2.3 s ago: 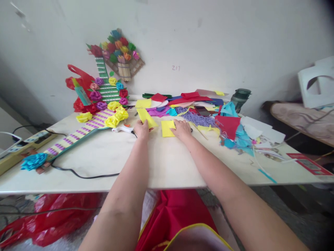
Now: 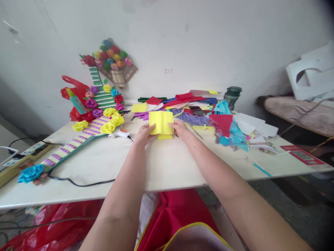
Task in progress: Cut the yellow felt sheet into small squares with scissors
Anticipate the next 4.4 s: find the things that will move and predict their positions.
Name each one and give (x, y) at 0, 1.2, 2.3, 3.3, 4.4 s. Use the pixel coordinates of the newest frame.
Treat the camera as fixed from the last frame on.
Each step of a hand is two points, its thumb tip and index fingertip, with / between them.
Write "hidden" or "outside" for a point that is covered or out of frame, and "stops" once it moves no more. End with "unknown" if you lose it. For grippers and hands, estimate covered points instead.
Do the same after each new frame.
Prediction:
creased yellow felt strip: (161, 123) (139, 130) stops
folded yellow felt sheet: (165, 137) (165, 137) (169, 125) (166, 126) (166, 126)
left hand: (157, 125)/(157, 124) (159, 129)/(155, 128) (165, 125)/(160, 127) (161, 123)/(159, 130) (163, 122)/(162, 123)
right hand: (167, 123)/(168, 124) (176, 129)/(174, 125) (171, 122)/(171, 124) (171, 125)/(169, 125) (172, 121)/(174, 121)

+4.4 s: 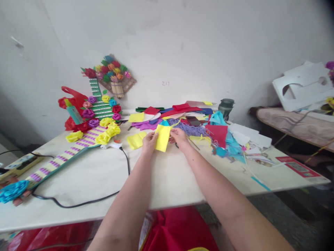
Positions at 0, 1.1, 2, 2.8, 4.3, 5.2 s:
right hand: (170, 132)/(171, 132) (167, 134)/(171, 136) (166, 134)/(169, 136) (167, 135)/(169, 137) (163, 136)/(164, 138) (160, 143)/(164, 144)

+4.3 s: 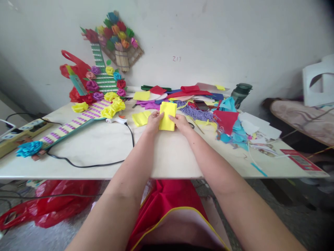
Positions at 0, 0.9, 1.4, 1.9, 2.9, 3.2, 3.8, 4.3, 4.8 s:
folded yellow felt sheet: (168, 116) (166, 116) (166, 116) (168, 113) (171, 110) (175, 113) (174, 113) (171, 115) (171, 120)
left hand: (166, 113)/(163, 114) (162, 116)/(162, 114) (161, 118)/(163, 116) (162, 115)/(161, 115) (166, 111)/(168, 110) (170, 113)/(171, 113) (170, 112)/(170, 114) (166, 114)/(166, 114) (167, 118)/(168, 118)
right hand: (168, 116)/(169, 119) (164, 122)/(168, 124) (163, 123)/(167, 122) (164, 120)/(167, 119) (169, 114)/(170, 113) (177, 109)/(177, 106) (178, 107)/(177, 106) (179, 110)/(178, 105) (179, 109)/(180, 115)

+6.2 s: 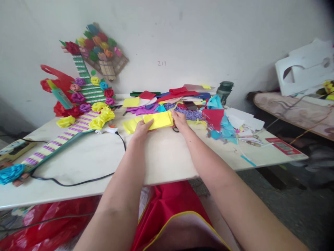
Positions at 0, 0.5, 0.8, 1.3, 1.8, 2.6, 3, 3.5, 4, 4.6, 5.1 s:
folded yellow felt sheet: (158, 121) (158, 120) (158, 120) (160, 121) (154, 120) (148, 113) stops
black-handled scissors: (175, 128) (175, 128) (175, 128) (175, 128) (175, 128) (171, 121) (168, 113) (166, 115) stops
left hand: (155, 120)/(154, 119) (154, 120)/(154, 119) (154, 120)/(154, 118) (156, 120)/(158, 119) (152, 119)/(151, 118) (144, 115)/(142, 114) (142, 115)/(141, 113) (143, 116)/(142, 115) stops
right hand: (170, 109)/(169, 117) (163, 118)/(164, 118) (164, 117)/(164, 118) (167, 112)/(166, 115) (176, 113)/(176, 116) (171, 126)/(173, 124) (172, 114)/(170, 119) (169, 118)/(167, 122) (168, 118)/(167, 123) stops

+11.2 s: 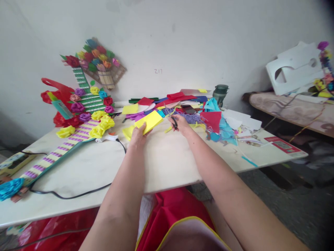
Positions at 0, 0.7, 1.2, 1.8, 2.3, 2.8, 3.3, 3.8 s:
folded yellow felt sheet: (149, 122) (147, 120) (148, 120) (156, 124) (161, 128) (161, 129) (147, 121) (154, 124)
black-handled scissors: (173, 121) (159, 134) stops
left hand: (146, 123)/(144, 122) (143, 121)/(142, 120) (144, 121)/(143, 120) (153, 124)/(152, 122) (155, 123)/(155, 126) (154, 123)/(151, 128) (140, 123)/(141, 125) (147, 123)/(147, 126)
right hand: (167, 118)/(169, 117) (158, 135)/(160, 134) (176, 128)/(174, 125) (171, 111)/(169, 118) (166, 121)/(166, 122) (165, 118)/(164, 121) (155, 131)/(157, 125) (160, 124)/(156, 123)

